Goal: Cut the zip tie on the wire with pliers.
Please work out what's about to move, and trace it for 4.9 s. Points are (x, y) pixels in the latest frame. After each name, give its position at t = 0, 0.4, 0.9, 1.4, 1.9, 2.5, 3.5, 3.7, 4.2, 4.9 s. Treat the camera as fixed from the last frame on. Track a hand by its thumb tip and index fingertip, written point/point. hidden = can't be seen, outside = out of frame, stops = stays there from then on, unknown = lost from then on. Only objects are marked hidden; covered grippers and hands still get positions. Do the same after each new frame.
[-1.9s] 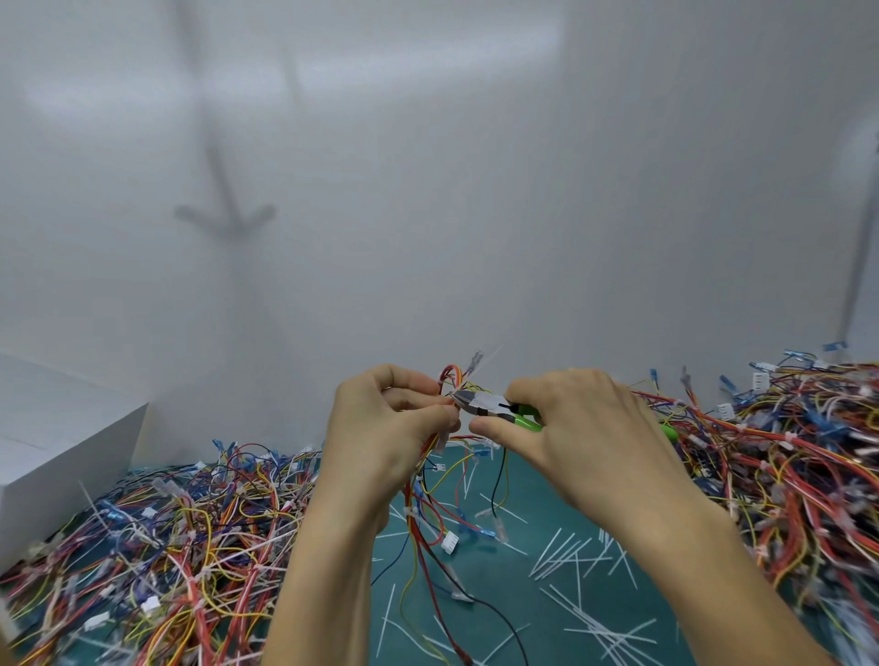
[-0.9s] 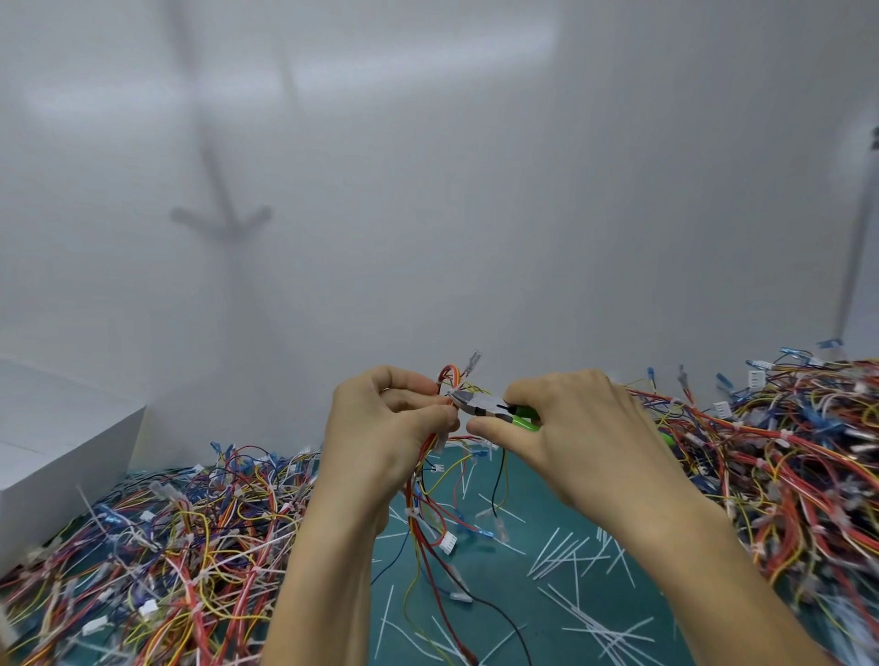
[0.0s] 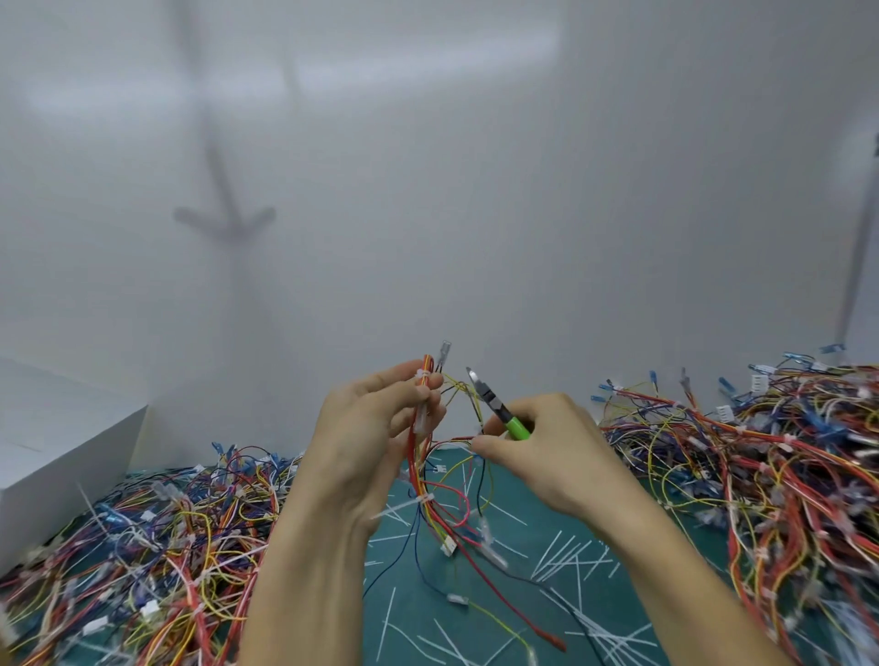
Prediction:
green-handled cutting pliers: (511, 423) (524, 400) (507, 405) (515, 409) (518, 410) (508, 406) (469, 393) (470, 393) (497, 440) (508, 413)
multicolored wire harness: (420, 467) (427, 473) (428, 475) (413, 477) (414, 476) (410, 476) (405, 462) (405, 462) (407, 460) (454, 445)
left hand: (430, 394)/(435, 371) (446, 396)/(457, 392) (459, 397)/(447, 367) (452, 387)/(433, 368) (457, 402)/(431, 377) (449, 389)/(429, 367) (444, 384)/(417, 358) (442, 382)/(415, 358) (443, 375)/(413, 354) (445, 396)/(483, 369)
right hand: (469, 436)/(489, 447) (475, 387)/(474, 410) (447, 383)/(458, 411) (463, 399)/(523, 430) (467, 402)/(520, 426) (464, 396)/(514, 445) (453, 391)/(481, 458) (455, 393)/(481, 461) (468, 364)/(467, 449) (448, 420)/(461, 431)

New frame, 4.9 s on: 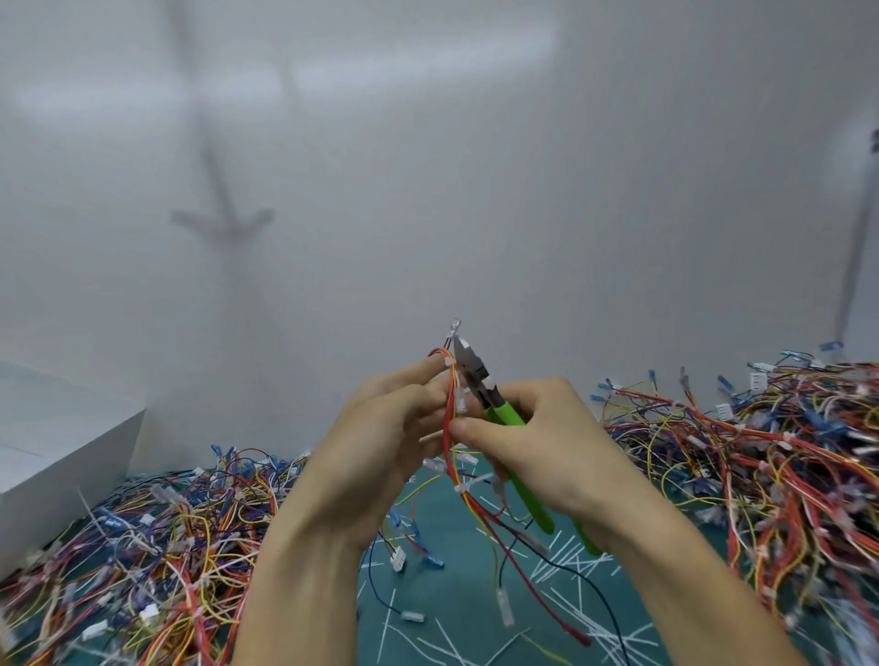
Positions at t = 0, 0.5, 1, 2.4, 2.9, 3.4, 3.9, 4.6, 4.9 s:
green-handled cutting pliers: (505, 413) (552, 378) (482, 384) (472, 394) (521, 430) (535, 399) (521, 497) (575, 404) (543, 419)
multicolored wire harness: (452, 446) (499, 434) (458, 415) (455, 420) (456, 419) (443, 428) (450, 435) (463, 389) (458, 414)
left hand: (442, 396)/(480, 369) (495, 421)/(499, 428) (452, 379)/(452, 373) (453, 393)/(454, 378) (451, 378)/(448, 366) (414, 360)/(426, 365) (421, 372)/(433, 362) (353, 365)/(371, 353) (436, 405)/(447, 387)
right hand: (446, 421)/(459, 432) (495, 366)/(505, 404) (473, 379)/(497, 445) (467, 389)/(476, 455) (481, 362)/(477, 435) (471, 383)/(481, 418) (509, 523)/(529, 522) (538, 404)/(532, 419) (502, 388)/(488, 414)

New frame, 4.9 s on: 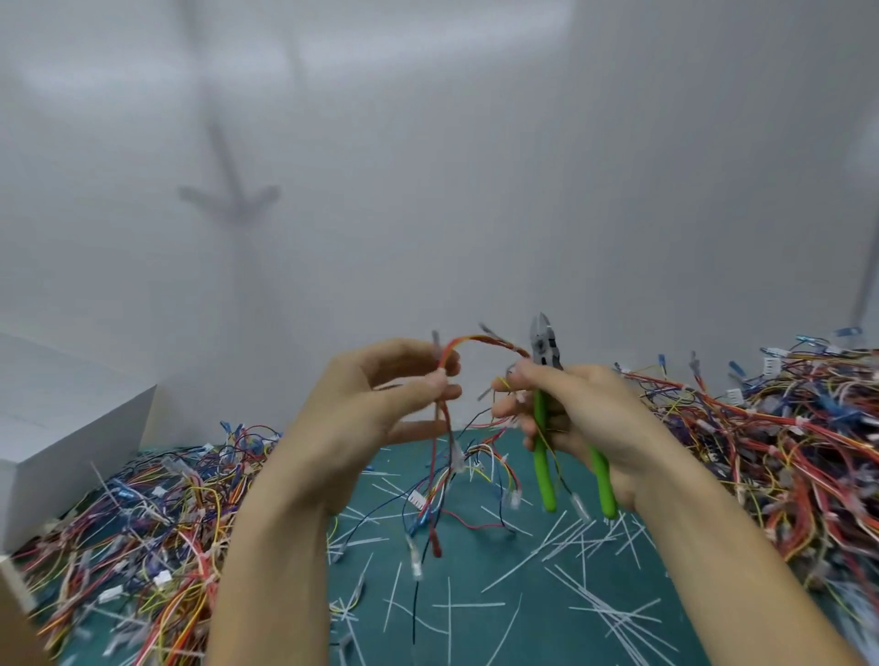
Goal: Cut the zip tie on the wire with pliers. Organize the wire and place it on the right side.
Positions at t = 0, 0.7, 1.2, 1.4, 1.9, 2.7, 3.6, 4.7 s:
green-handled cutting pliers: (552, 398) (503, 466) (569, 442) (538, 472) (632, 528) (572, 528) stops
multicolored wire harness: (467, 391) (433, 418) (351, 461) (361, 430) (377, 377) (469, 336) (525, 374) (534, 358)
left hand: (445, 381)/(457, 363) (415, 364)/(430, 374) (391, 358)/(405, 355) (389, 351)/(387, 315) (394, 347)/(396, 273) (449, 387)/(484, 317) (371, 291)/(378, 279) (428, 311)/(457, 320)
right hand: (511, 366)/(496, 393) (467, 517)/(469, 512) (536, 456)/(590, 468) (530, 474)/(560, 470) (522, 493)/(556, 481) (529, 251)/(541, 258) (537, 304)/(535, 271) (559, 290)/(559, 259)

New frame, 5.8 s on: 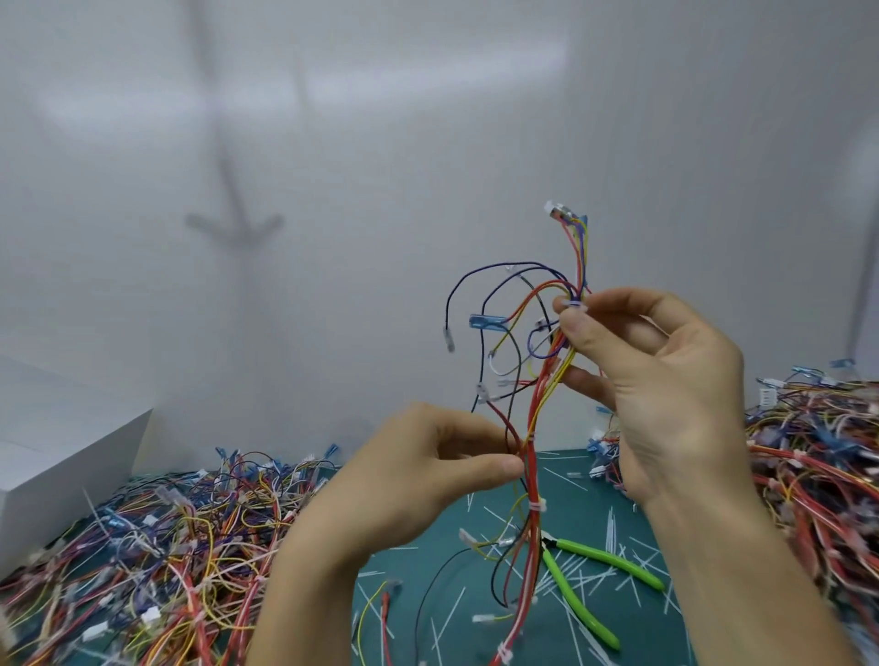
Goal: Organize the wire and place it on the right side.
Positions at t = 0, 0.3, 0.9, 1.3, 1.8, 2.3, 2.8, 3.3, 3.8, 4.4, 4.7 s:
multicolored wire harness: (538, 405) (516, 404) (439, 383) (426, 363) (480, 316) (540, 313) (533, 316) (403, 401) (488, 369) (530, 375) (539, 375)
left hand: (523, 469)/(534, 458) (510, 444)/(514, 436) (433, 371)/(439, 352) (386, 337)/(391, 325) (449, 362)/(470, 370) (484, 453)/(495, 451) (434, 358)/(475, 394) (398, 365)/(415, 369) (486, 410)/(501, 397) (528, 479)/(519, 492) (497, 541)/(485, 527)
right hand: (564, 311)/(590, 302) (542, 322)/(566, 304) (484, 405)/(489, 424) (461, 455)/(467, 456) (499, 356)/(492, 355) (570, 311)/(554, 312) (554, 327)/(535, 320) (484, 531)/(477, 517) (483, 347)/(474, 354) (566, 306)/(554, 308) (584, 303)/(572, 311)

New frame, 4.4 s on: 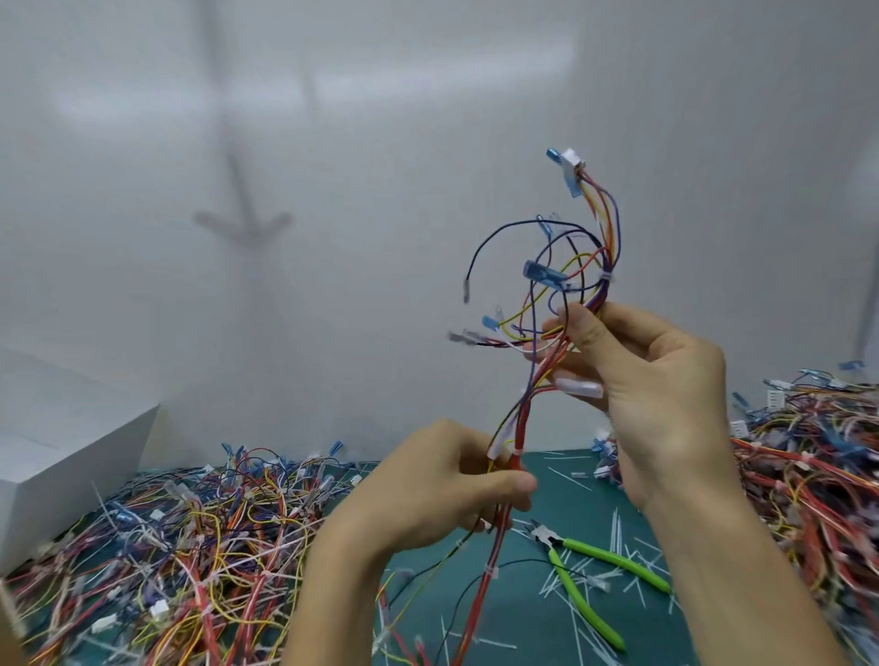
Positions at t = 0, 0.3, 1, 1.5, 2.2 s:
multicolored wire harness: (538, 373) (547, 375) (576, 364) (565, 357) (535, 347)
left hand: (535, 478)/(526, 491) (504, 539)/(491, 525) (533, 549)/(519, 521) (468, 495)/(461, 492) (435, 408)/(428, 395)
right hand: (576, 305)/(564, 307) (594, 303)/(581, 311) (637, 294)/(634, 310) (631, 301)/(628, 313) (611, 306)/(600, 307)

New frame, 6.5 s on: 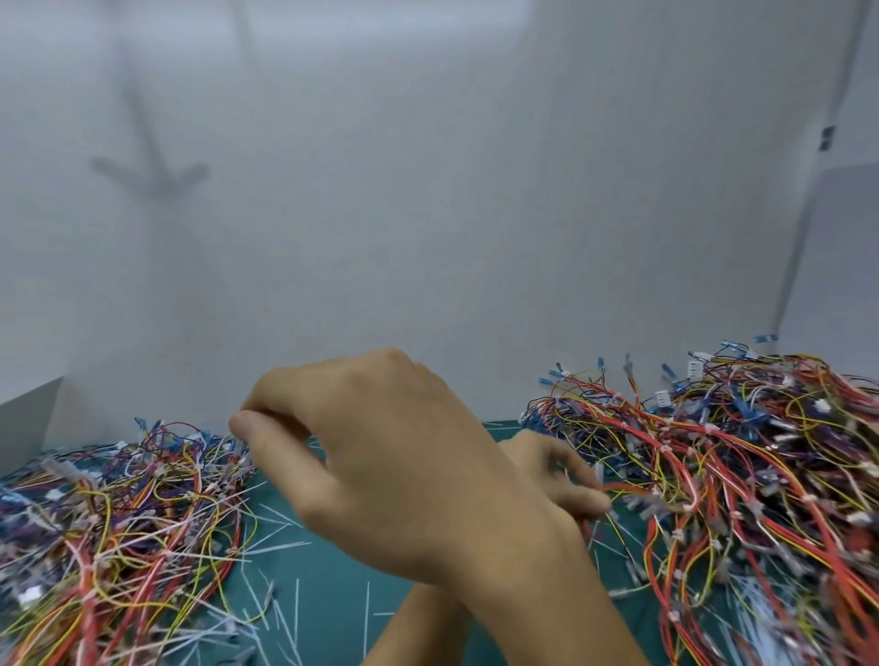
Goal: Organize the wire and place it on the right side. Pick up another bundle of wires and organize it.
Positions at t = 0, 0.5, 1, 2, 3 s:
left hand: (611, 504)/(601, 497) (605, 408)/(611, 429) (343, 403)/(339, 419) (156, 469)/(94, 457) (70, 430)/(32, 379)

